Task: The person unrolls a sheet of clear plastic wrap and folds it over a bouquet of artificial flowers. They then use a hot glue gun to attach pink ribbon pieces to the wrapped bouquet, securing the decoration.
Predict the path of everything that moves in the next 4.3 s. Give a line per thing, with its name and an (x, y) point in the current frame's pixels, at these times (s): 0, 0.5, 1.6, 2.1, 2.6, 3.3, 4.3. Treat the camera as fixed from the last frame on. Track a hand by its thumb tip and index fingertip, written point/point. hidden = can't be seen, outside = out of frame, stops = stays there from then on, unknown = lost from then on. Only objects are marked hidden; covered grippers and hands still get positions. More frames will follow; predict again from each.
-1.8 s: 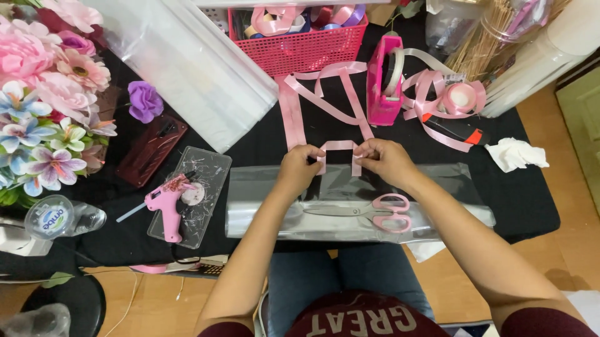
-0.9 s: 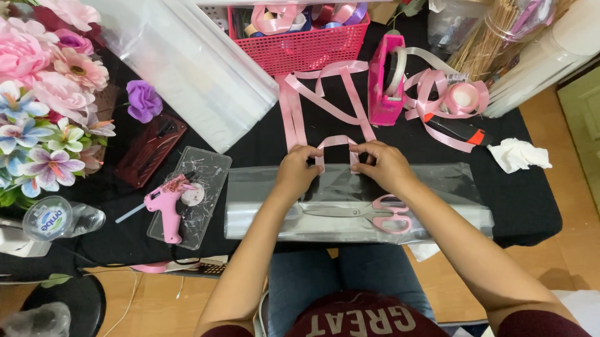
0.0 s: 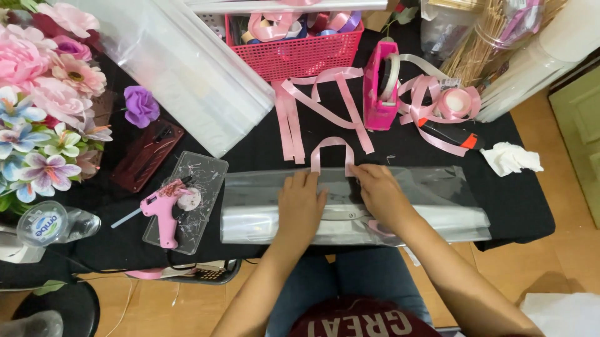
pink-handled scissors: (356, 216) (356, 216) (356, 216) (356, 216) (356, 216) (358, 218) (501, 196)
left hand: (326, 190)/(316, 176) (343, 198)/(315, 173) (346, 198)/(316, 168) (346, 198)/(315, 170) (344, 197)/(316, 171) (346, 220)/(314, 182) (359, 246)/(344, 214)
right hand: (363, 185)/(352, 169) (364, 185)/(350, 173) (367, 185)/(350, 170) (367, 186)/(350, 173) (365, 186)/(348, 173) (364, 230)/(363, 207) (499, 205)/(506, 192)

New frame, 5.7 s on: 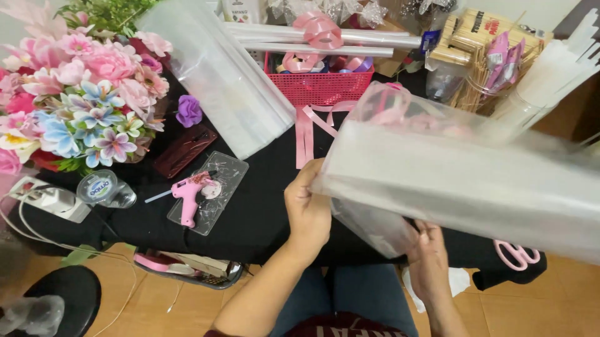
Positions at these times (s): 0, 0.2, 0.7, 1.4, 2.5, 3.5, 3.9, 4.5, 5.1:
folded clear plastic wrap: (450, 178) (381, 161) (355, 219) (341, 213) (345, 217) stops
pink ribbon strip: hidden (383, 82) (357, 220) (350, 156) stops
pink ribbon strip: (320, 122) (320, 122) (320, 122) (320, 122) (320, 122) (323, 121) (358, 171) (370, 196) (335, 183)
left hand: (331, 178)/(340, 166) (326, 188)/(324, 178) (341, 228)/(351, 234) (345, 245)/(340, 221) (361, 221)/(343, 198) (324, 192)/(323, 187) (345, 186)/(343, 171) (344, 213)/(349, 200) (322, 193)/(327, 187)
right hand: (428, 234)/(417, 225) (429, 229)/(418, 211) (459, 233)/(475, 212) (441, 233)/(463, 214) (375, 216)/(375, 199) (358, 140)/(350, 139) (360, 182)/(352, 167) (374, 221)/(375, 204) (351, 194)/(349, 190)

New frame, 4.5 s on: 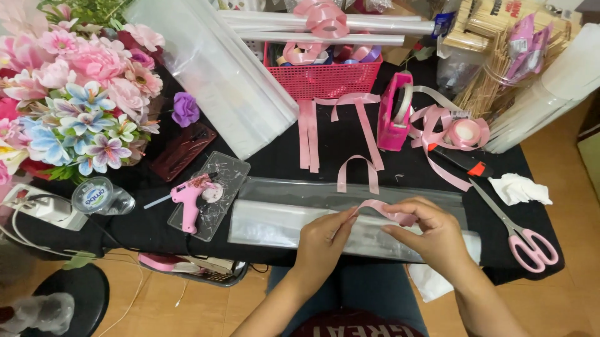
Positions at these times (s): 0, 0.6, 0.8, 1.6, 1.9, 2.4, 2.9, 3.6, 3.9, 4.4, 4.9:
pink ribbon strip: (382, 208) (344, 190) (327, 175) (303, 162) (305, 164) (306, 161) (299, 157) (305, 164) (307, 167) (304, 173) (301, 174)
left hand: (353, 222)/(358, 208) (329, 198)/(334, 192) (319, 181)/(320, 176) (298, 170)/(302, 157) (298, 171)/(301, 158) (298, 172)/(297, 154) (299, 189)/(296, 177) (290, 186)/(295, 183) (295, 188)/(296, 184) (324, 215)/(305, 194) (305, 208)/(291, 192)
right hand: (385, 229)/(386, 211) (359, 198)/(357, 194) (339, 190)/(336, 187) (312, 185)/(310, 180) (312, 186)/(309, 177) (313, 187)/(302, 177) (313, 187)/(305, 179) (314, 189)/(306, 178) (315, 190)/(300, 180) (311, 189)/(294, 174) (312, 201)/(300, 180)

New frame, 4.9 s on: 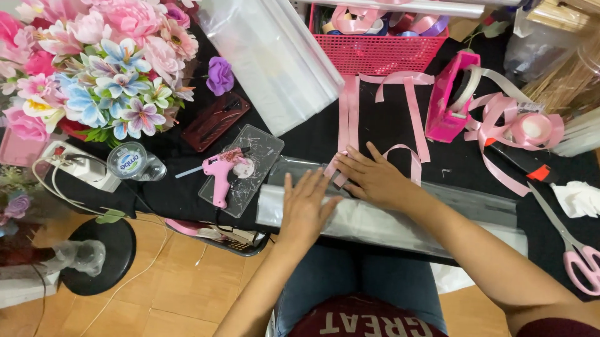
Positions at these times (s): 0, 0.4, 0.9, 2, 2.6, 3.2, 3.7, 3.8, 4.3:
pink hot glue gun: (220, 168) (221, 165) (220, 158) (303, 169) (306, 170) (307, 171) (313, 173) (309, 170) (314, 182)
left hand: (339, 196)/(325, 177) (241, 186)/(215, 179) (238, 176)/(224, 177) (309, 188)/(299, 165) (314, 188)/(302, 175) (310, 189)/(299, 180) (307, 192)/(301, 175) (305, 191)/(297, 173) (320, 198)/(318, 189)

